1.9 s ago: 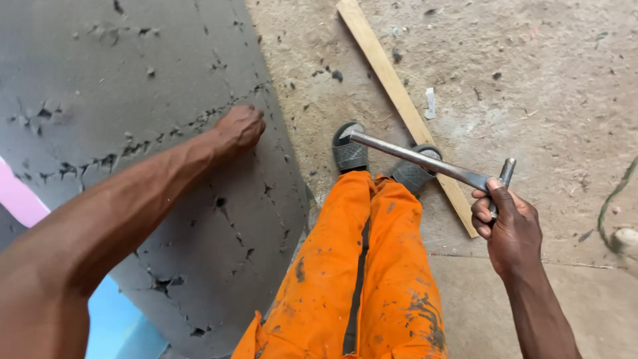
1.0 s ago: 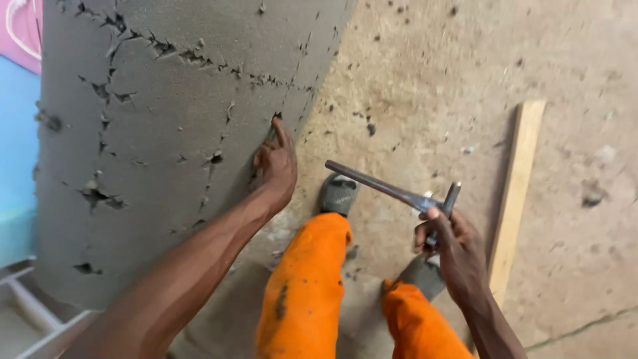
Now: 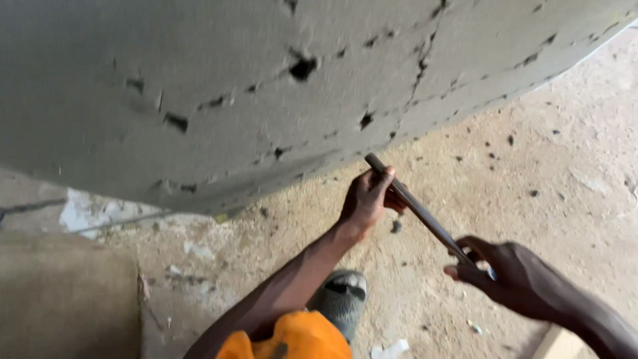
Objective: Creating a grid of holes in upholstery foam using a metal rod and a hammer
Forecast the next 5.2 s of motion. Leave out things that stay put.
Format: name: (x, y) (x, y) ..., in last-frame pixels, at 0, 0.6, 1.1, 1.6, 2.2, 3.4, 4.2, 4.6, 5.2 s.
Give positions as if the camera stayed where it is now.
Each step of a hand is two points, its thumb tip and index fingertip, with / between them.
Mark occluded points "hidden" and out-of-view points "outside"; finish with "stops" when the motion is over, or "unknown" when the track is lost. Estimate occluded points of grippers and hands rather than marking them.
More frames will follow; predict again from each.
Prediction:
T-handled metal punch rod: (427, 219) (353, 228) (343, 217) (348, 214) (337, 216) (348, 248) (292, 244) (293, 240) (282, 237)
left hand: (396, 171)/(401, 183) (340, 182)/(338, 178) (335, 169)/(330, 166) (337, 165)/(331, 172) (323, 156)/(330, 166) (323, 186)/(331, 190) (269, 197)/(273, 196) (278, 190)/(281, 188) (267, 200)/(282, 204)
right hand: (446, 272)/(459, 267) (360, 268)/(361, 266) (357, 249)/(344, 257) (357, 270)/(367, 235) (358, 249)/(333, 240) (355, 280)/(348, 269) (303, 281)/(306, 265) (297, 285)/(304, 266) (286, 264)/(275, 262)

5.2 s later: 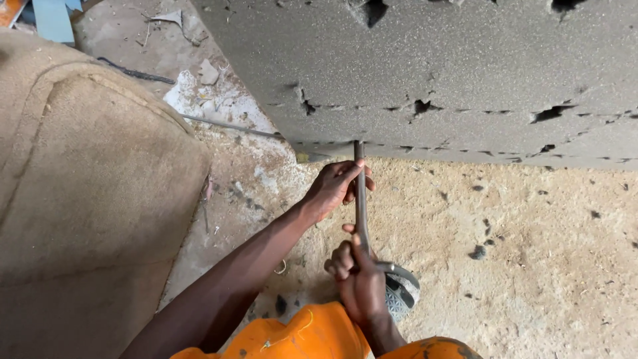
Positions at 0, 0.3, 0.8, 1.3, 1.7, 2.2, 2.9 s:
T-handled metal punch rod: (361, 206) (362, 211) (357, 197) (397, 265) (506, 278) (582, 285) outside
left hand: (362, 164)/(371, 174) (363, 169)/(366, 174) (362, 155)/(357, 157) (367, 163)/(358, 142) (365, 175)/(348, 141) (417, 226)/(417, 214) (478, 210)/(471, 195)
right hand: (356, 235)/(345, 227) (370, 268)/(398, 243) (349, 220)/(358, 201) (395, 307)/(399, 282) (497, 316)/(495, 297) (579, 341)/(571, 309) outside

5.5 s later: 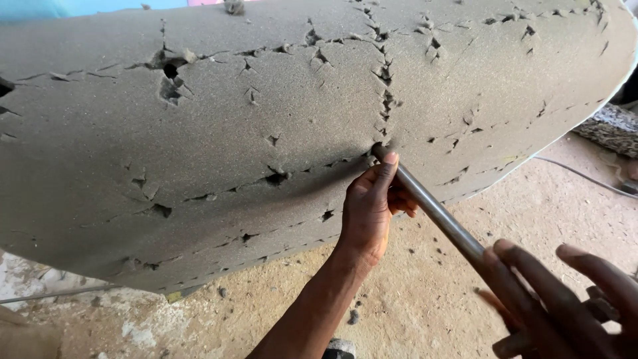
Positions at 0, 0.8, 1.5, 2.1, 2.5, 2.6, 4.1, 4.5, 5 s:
T-handled metal punch rod: (454, 231) (433, 232) (433, 235) (416, 209) hidden hidden (430, 259) (431, 262) (434, 254)
left hand: (394, 157)/(403, 182) (382, 151)/(401, 158) (390, 157)/(404, 169) (372, 151)/(406, 165) (369, 198)/(397, 214) (367, 223)/(393, 241) (405, 218)/(408, 227) (405, 213)/(413, 225) (414, 212)/(415, 230)
right hand: (499, 331)/(497, 246) (455, 289)/(458, 240) (503, 324)/(553, 248) (422, 243)/(425, 208) unknown

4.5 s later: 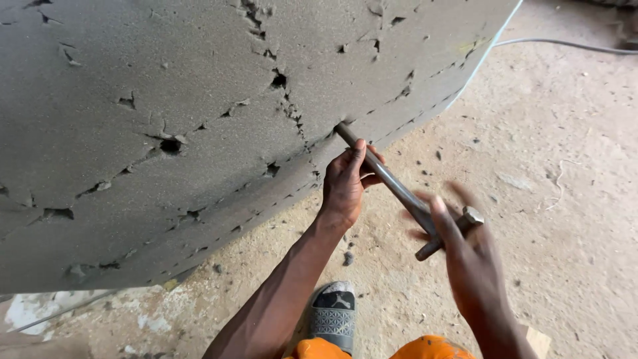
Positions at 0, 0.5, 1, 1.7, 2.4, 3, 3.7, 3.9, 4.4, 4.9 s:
T-handled metal punch rod: (395, 185) (397, 176) (382, 176) (387, 230) (358, 222) (355, 220) (346, 215) (345, 208) (344, 257) (353, 184)
left hand: (361, 142)/(374, 153) (369, 139)/(377, 157) (348, 132)/(363, 136) (354, 195)/(364, 204) (334, 193)/(337, 198) (333, 188)/(335, 194) (335, 183)/(335, 196) (329, 200)/(337, 213) (299, 251)/(308, 254) (242, 331)/(253, 329)
right hand: (434, 208)/(443, 183) (425, 214)/(404, 192) (393, 198)/(391, 174) (410, 262)/(405, 237) (374, 255)/(373, 233) (386, 233)/(378, 234) (360, 235)/(349, 236) (369, 221)/(344, 224) (367, 288)/(361, 302) (392, 260)/(369, 224)

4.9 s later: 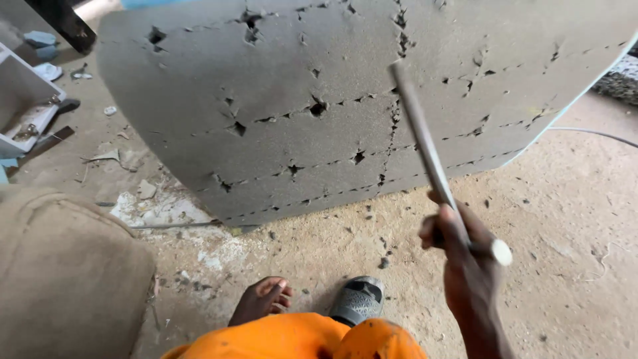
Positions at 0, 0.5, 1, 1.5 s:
T-handled metal punch rod: (431, 162) (380, 186) (342, 250) (343, 244)
left hand: (281, 283)/(289, 287) (277, 250)/(284, 257) (336, 214)/(335, 216) (337, 215)/(338, 213)
right hand: (447, 216)/(431, 197) (407, 236)/(385, 221) (340, 281)/(341, 287) (343, 274)/(341, 269)

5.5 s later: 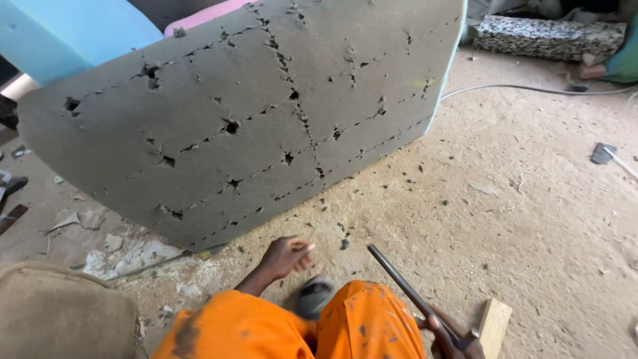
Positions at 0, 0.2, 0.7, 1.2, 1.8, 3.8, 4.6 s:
T-handled metal punch rod: (413, 296) (398, 261) (419, 228) (385, 186) (368, 169) outside outside
left hand: (314, 248)/(315, 249) (339, 227)/(340, 221) (372, 205)/(375, 207) (353, 158)/(362, 161) (340, 142)/(352, 143) (299, 11)/(284, 20) (315, 25)/(299, 42)
right hand: (430, 313)/(420, 304) (421, 279)/(416, 267) (440, 241)/(433, 235) (399, 200)/(398, 192) (377, 184)/(378, 174) outside outside

